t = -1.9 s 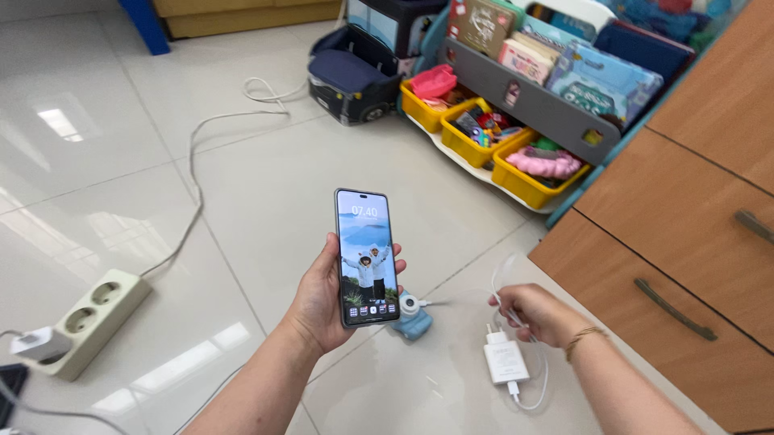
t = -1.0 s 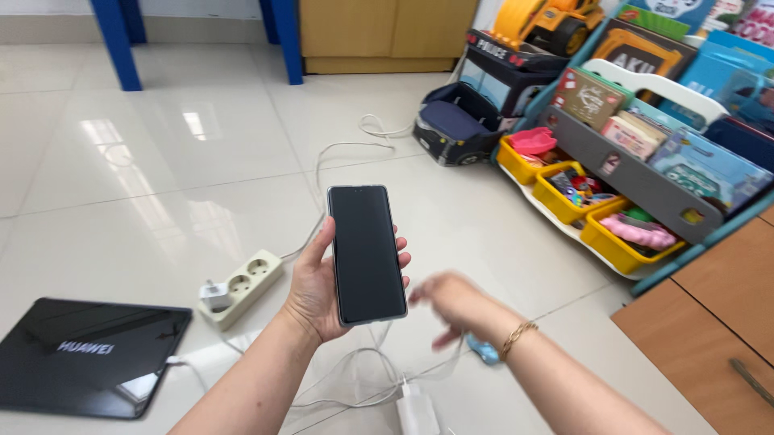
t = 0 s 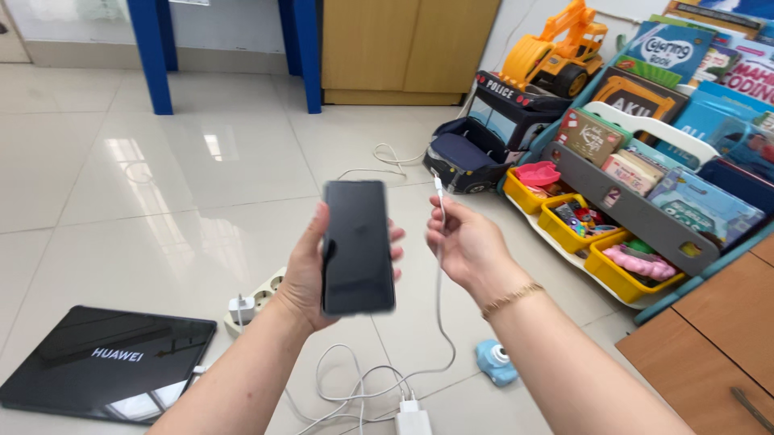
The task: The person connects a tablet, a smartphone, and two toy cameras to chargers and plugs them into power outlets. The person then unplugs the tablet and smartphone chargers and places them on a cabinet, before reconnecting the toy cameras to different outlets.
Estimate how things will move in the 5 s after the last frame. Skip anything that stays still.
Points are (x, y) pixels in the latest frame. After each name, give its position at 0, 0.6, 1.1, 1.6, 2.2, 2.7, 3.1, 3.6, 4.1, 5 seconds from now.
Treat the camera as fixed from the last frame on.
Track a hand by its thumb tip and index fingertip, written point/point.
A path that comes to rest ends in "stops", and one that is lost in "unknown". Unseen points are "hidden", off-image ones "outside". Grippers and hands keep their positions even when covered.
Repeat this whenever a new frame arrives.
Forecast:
black smartphone: (358, 247) (303, 232) (306, 223) (244, 221) (88, 189) (181, 153) (155, 123) (151, 223) (153, 230) (157, 225)
large white charger with cable: (414, 422) (405, 419) (407, 420) (514, 294) (612, 178) (409, 173) (338, 221) (278, 262) (257, 280) (258, 287)
left hand: (315, 200)/(387, 221) (241, 211)/(311, 200) (267, 195)/(327, 199) (195, 191)/(262, 191) (15, 144)/(118, 163) (99, 124)/(198, 126) (97, 113)/(181, 99) (114, 218)/(162, 202) (116, 232)/(155, 221) (119, 226)/(162, 209)
right hand: (446, 196)/(432, 198) (361, 274)/(356, 284) (389, 267)/(384, 277) unknown

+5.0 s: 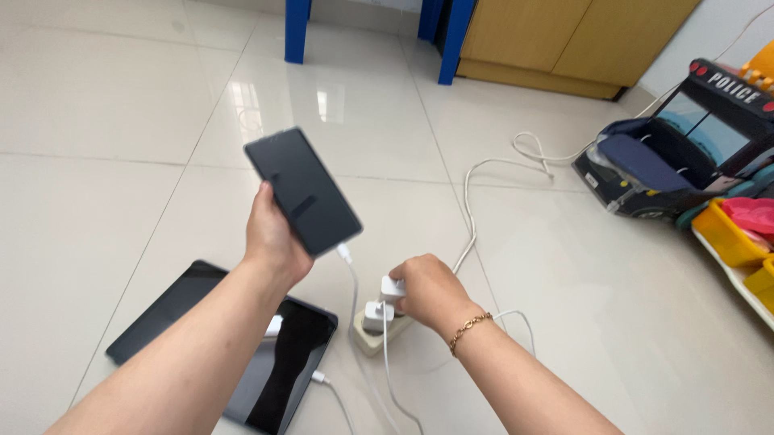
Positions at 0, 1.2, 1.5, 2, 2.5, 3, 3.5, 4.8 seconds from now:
black smartphone: (304, 191) (305, 162) (334, 177) (329, 187) (323, 187) (318, 186) (317, 188) (308, 230)
left hand: (266, 185)/(310, 173) (273, 169)/(315, 154) (305, 184)/(341, 168) (299, 196)/(334, 177) (296, 195)/(331, 175) (293, 197)/(329, 179) (291, 198)/(328, 182) (277, 250)/(263, 219)
right hand: (397, 301)/(397, 279) (465, 246)/(457, 244) (383, 227)/(391, 181) (356, 260)/(371, 191) (341, 258)/(366, 192) (336, 254)/(362, 187) (334, 253)/(361, 192) (329, 276)/(349, 233)

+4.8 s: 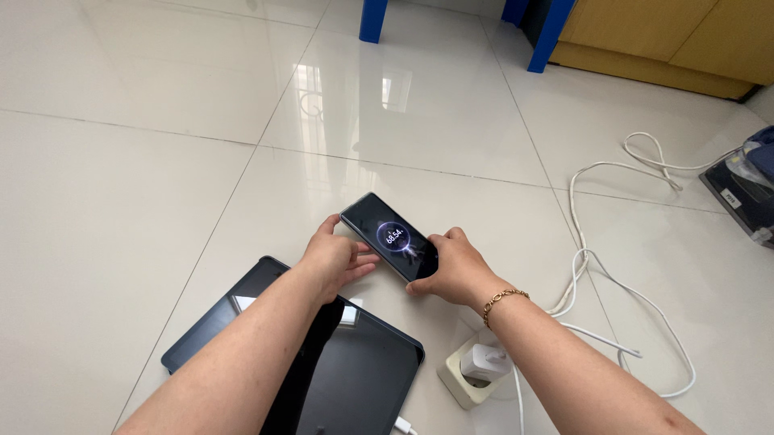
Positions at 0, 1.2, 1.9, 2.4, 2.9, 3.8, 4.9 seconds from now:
black smartphone: (391, 237) (408, 266) stops
left hand: (351, 256)/(335, 217) (383, 227)/(363, 191) outside outside unknown
right hand: (409, 295)/(432, 243) (481, 239)/(501, 208) outside outside unknown

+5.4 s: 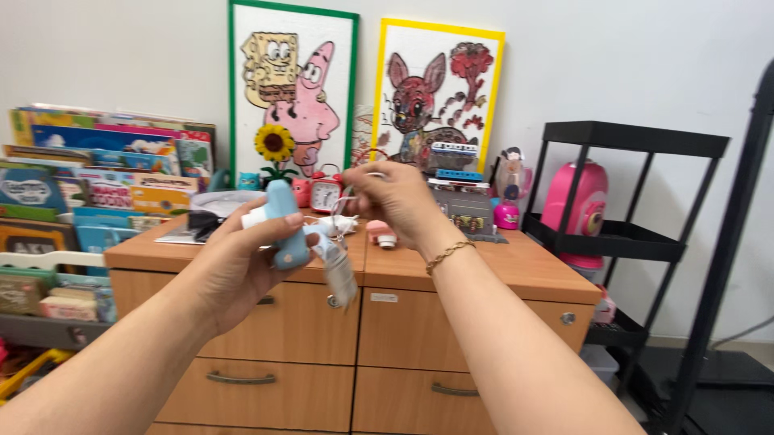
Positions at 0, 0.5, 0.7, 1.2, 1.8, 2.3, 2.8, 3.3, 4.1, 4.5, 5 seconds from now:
blue toy camera: (283, 225) (164, 241) (52, 276) hidden hidden hidden hidden hidden hidden hidden hidden
small white charger with cable: (340, 278) (200, 330) (138, 360) outside hidden hidden hidden hidden hidden hidden hidden
left hand: (291, 217)/(285, 200) (183, 227)/(202, 236) (73, 260)/(98, 274) outside unknown
right hand: (353, 174)/(351, 182) (281, 206)/(280, 212) (251, 237)/(248, 234) outside outside unknown

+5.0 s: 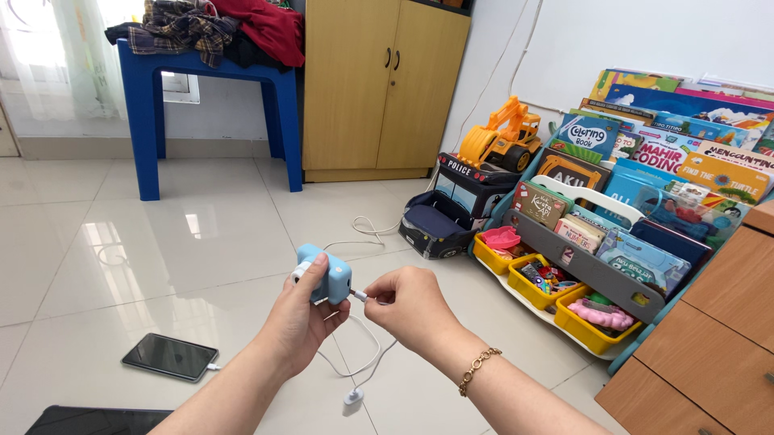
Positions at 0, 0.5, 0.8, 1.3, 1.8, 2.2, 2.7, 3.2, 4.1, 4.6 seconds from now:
blue toy camera: (324, 273) (322, 272) (325, 265) (272, 231) (227, 227) (161, 220) (169, 293) (204, 296) stops
small white charger with cable: (353, 401) (403, 427) (351, 406) (317, 429) (258, 430) (312, 304) (273, 308) (266, 333) (262, 341) (261, 340)
left hand: (320, 254)/(325, 264) (317, 254)/(326, 266) (326, 250)/(324, 254) (261, 231)/(285, 228) (182, 195)/(247, 217) (134, 210)/(173, 205) (149, 285)/(173, 285) (187, 300)/(193, 290) (183, 306)/(195, 299) (181, 305)/(194, 298)
right hand: (369, 305)/(364, 299) (362, 295)/(361, 295) (357, 288)/(358, 291) outside/(321, 406) outside/(260, 419) (314, 317)/(314, 314) (277, 321)/(271, 298) (278, 338)/(270, 331) (266, 355)/(269, 345) (264, 357)/(268, 345)

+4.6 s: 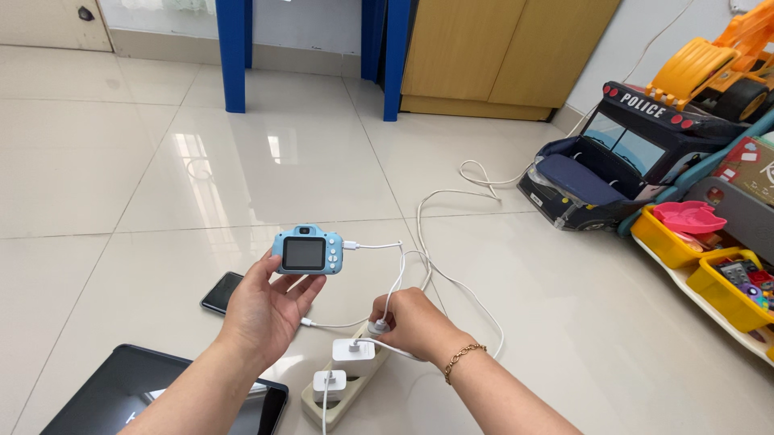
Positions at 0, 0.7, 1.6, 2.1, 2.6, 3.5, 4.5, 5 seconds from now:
blue toy camera: (307, 251) (331, 237) (368, 235) (368, 231) (379, 233) (381, 236) (375, 235) (359, 259)
left hand: (278, 258)/(291, 248) (301, 241)/(312, 227) (340, 224)/(346, 222) (336, 228)/(345, 212) (349, 230)/(357, 216) (350, 234)/(352, 232) (356, 255)/(349, 229) (348, 274)/(343, 255)
right hand: (374, 341)/(377, 324) (395, 323)/(385, 302) (414, 252)/(409, 251) (412, 250)/(400, 238) (408, 245)/(401, 231) (408, 248)/(402, 235) (400, 246)/(397, 243) (379, 265)/(376, 269)

